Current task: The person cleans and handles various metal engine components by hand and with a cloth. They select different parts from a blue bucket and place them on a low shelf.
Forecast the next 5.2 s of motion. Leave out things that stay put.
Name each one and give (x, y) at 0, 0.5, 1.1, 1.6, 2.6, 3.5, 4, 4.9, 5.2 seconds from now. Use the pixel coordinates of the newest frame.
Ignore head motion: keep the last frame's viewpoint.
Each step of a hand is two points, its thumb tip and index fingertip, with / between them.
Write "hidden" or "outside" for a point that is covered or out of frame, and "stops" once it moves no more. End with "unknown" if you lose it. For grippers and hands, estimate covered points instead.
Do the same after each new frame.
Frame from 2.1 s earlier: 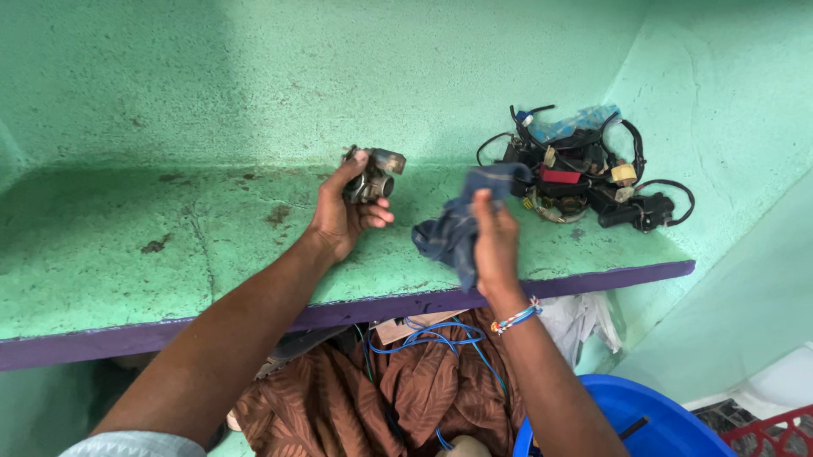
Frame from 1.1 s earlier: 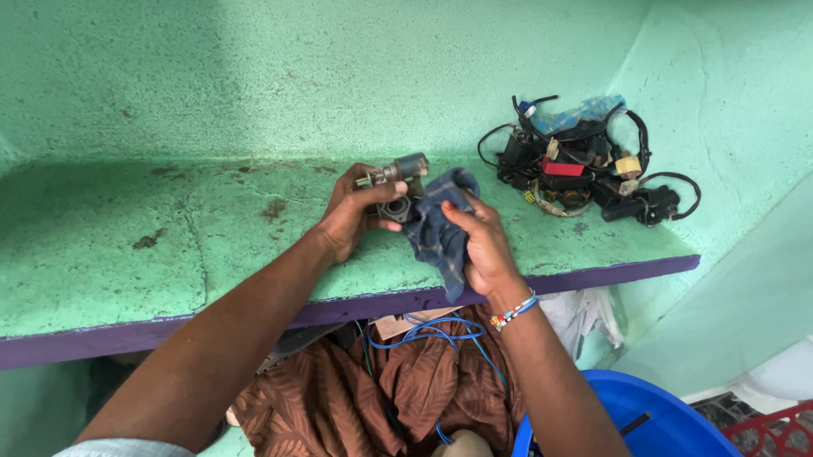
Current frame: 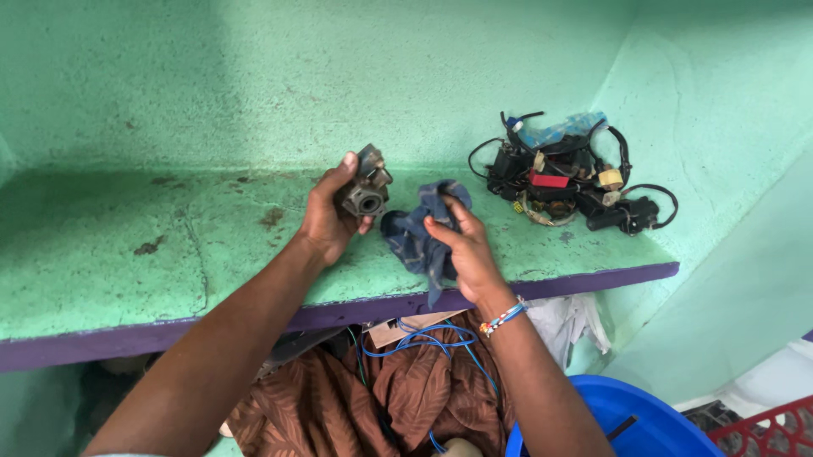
blue checked cloth: (423, 236) (408, 221) (412, 200) stops
tarnished brownish carburetor: (366, 185) (365, 213) (345, 222) (466, 248) (510, 163) (484, 148) stops
left hand: (348, 154)/(380, 175) (361, 173)/(381, 185) (354, 177)/(380, 192) (482, 267)/(460, 205) (494, 203)/(499, 148) (469, 214)/(465, 190) stops
right hand: (427, 224)/(429, 202) (402, 211)/(406, 207) (370, 278)/(385, 204) (439, 289)/(462, 208) (510, 199)/(530, 173) (479, 166)/(503, 157) (482, 163)/(502, 154) (487, 169)/(497, 155) (484, 173)/(499, 153)

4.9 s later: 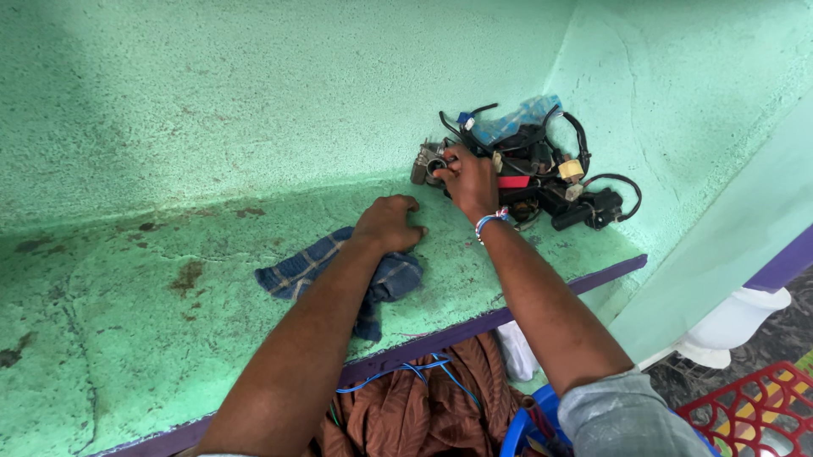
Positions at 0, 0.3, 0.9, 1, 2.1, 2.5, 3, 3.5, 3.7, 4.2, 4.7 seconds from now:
left hand: (424, 235)/(414, 208) (424, 234)/(414, 208) (422, 235)/(413, 208) (422, 234)/(414, 209) (420, 220)/(413, 202) (415, 220)/(407, 204) (422, 190)/(404, 198) (481, 226)/(467, 219) (539, 348)/(527, 322) outside outside
right hand: (436, 173)/(445, 155) (434, 178)/(448, 154) (431, 182)/(448, 156) (431, 184)/(449, 155) (432, 178)/(456, 162) (434, 175)/(456, 163) (477, 142)/(478, 142) (541, 253)/(538, 247) (569, 301)/(562, 291) (638, 432)/(632, 429) outside

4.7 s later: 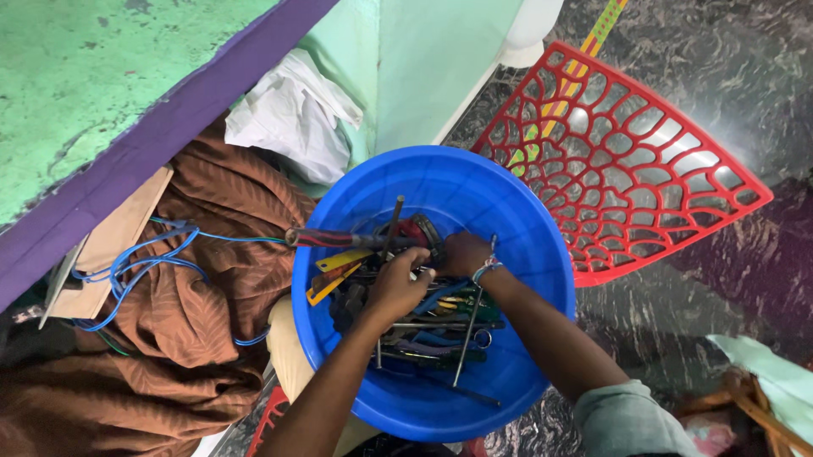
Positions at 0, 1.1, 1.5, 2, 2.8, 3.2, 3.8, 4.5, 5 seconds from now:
silver carburetor with black tip: hidden (358, 270) (154, 354) outside outside outside outside outside outside
left hand: (432, 272)/(426, 252) (387, 284)/(345, 233) (243, 332)/(181, 283) outside outside outside outside outside outside
right hand: (434, 275)/(450, 257) (371, 303)/(358, 233) (212, 338)/(195, 297) outside outside outside outside outside outside

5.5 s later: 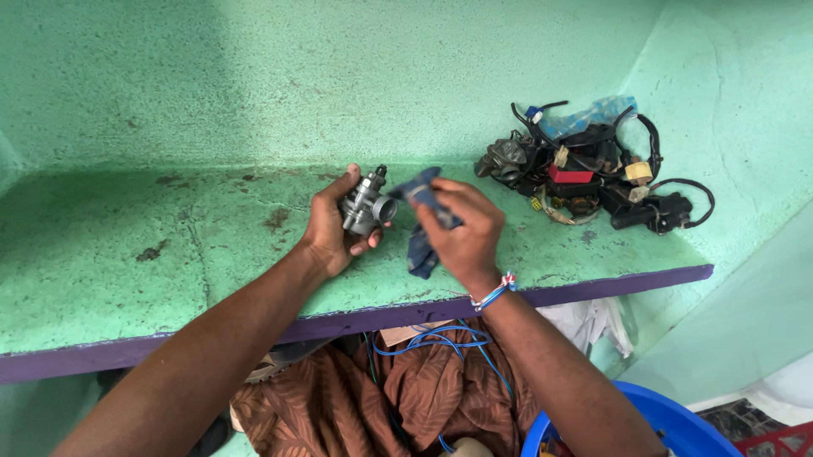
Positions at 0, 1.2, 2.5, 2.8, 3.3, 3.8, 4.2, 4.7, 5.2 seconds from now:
blue checked cloth: (428, 218) (419, 234) (411, 240) (403, 254) (397, 255) (448, 216) (408, 213) (393, 197) (380, 231)
silver carburetor with black tip: (367, 206) (360, 192) (366, 187) (375, 193) (367, 189) (366, 220) (374, 235) (367, 217) (367, 207)
left hand: (352, 163)/(381, 198) (340, 163)/(349, 178) (360, 170)/(346, 174) (370, 174)/(354, 183) (358, 169)/(343, 169) (342, 153)/(388, 172) (362, 164)/(407, 213) (351, 153)/(367, 179) (359, 164)/(344, 166)
right hand: (415, 199)/(422, 190) (413, 220)/(414, 193) (420, 207)/(428, 194) (410, 206)/(401, 192) (402, 230)/(400, 218) (470, 187)/(475, 179) (404, 206)/(398, 184) (398, 210)/(405, 183) (386, 214)/(388, 202)

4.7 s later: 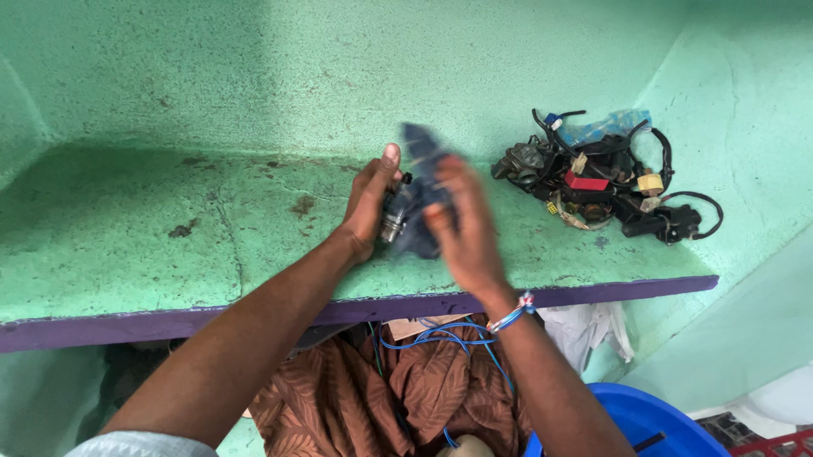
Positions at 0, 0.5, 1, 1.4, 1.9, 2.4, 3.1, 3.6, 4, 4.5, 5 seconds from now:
blue checked cloth: (426, 193) (411, 226) (431, 214) (421, 226) (434, 216) (413, 218) (425, 241) (438, 236) (426, 243) (428, 237) (422, 243)
silver carburetor with black tip: (398, 211) (399, 201) (397, 207) (405, 198) (401, 201) (395, 198) (386, 193) (398, 203) (392, 199) stops
left hand: (390, 148)/(399, 175) (396, 159)/(379, 161) (383, 154)/(373, 158) (392, 150)/(389, 178) (402, 162)/(411, 175) (378, 145)/(412, 185) (370, 145)/(400, 182) (383, 149)/(416, 190) (368, 147)/(405, 180) (369, 144)/(401, 185) (363, 147)/(399, 181)
right hand: (430, 205)/(438, 180) (417, 209)/(419, 198) (447, 193)/(431, 189) (415, 218)/(417, 202) (454, 200)/(456, 198) (405, 225)/(411, 196) (425, 213)/(423, 221) (437, 203)/(446, 186) (422, 232)/(425, 219) (421, 226)/(420, 217) (422, 225)/(419, 197)

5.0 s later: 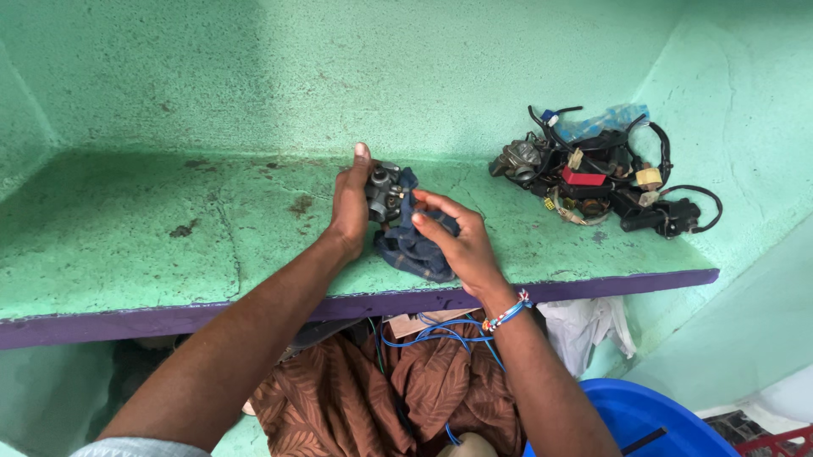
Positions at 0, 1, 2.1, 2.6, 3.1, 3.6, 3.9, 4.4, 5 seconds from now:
silver carburetor with black tip: (385, 194) (407, 199) (381, 196) (381, 188) (376, 192) (509, 218) (566, 206) (541, 179) (545, 174)
left hand: (357, 145)/(393, 180) (420, 182)/(406, 180) (351, 147)/(384, 175) (338, 139)/(388, 166) (340, 143)/(384, 174) (513, 173)/(505, 193) (539, 153)/(515, 172) (502, 191)/(500, 187) (505, 202)/(501, 197)
right hand: (417, 222)/(413, 195) (423, 224)/(420, 218) (403, 232)/(404, 198) (420, 218)/(425, 214) (439, 202)/(455, 179) (484, 254)/(512, 194) (549, 222)/(584, 200) (518, 182)/(560, 190) (523, 185)/(557, 174)

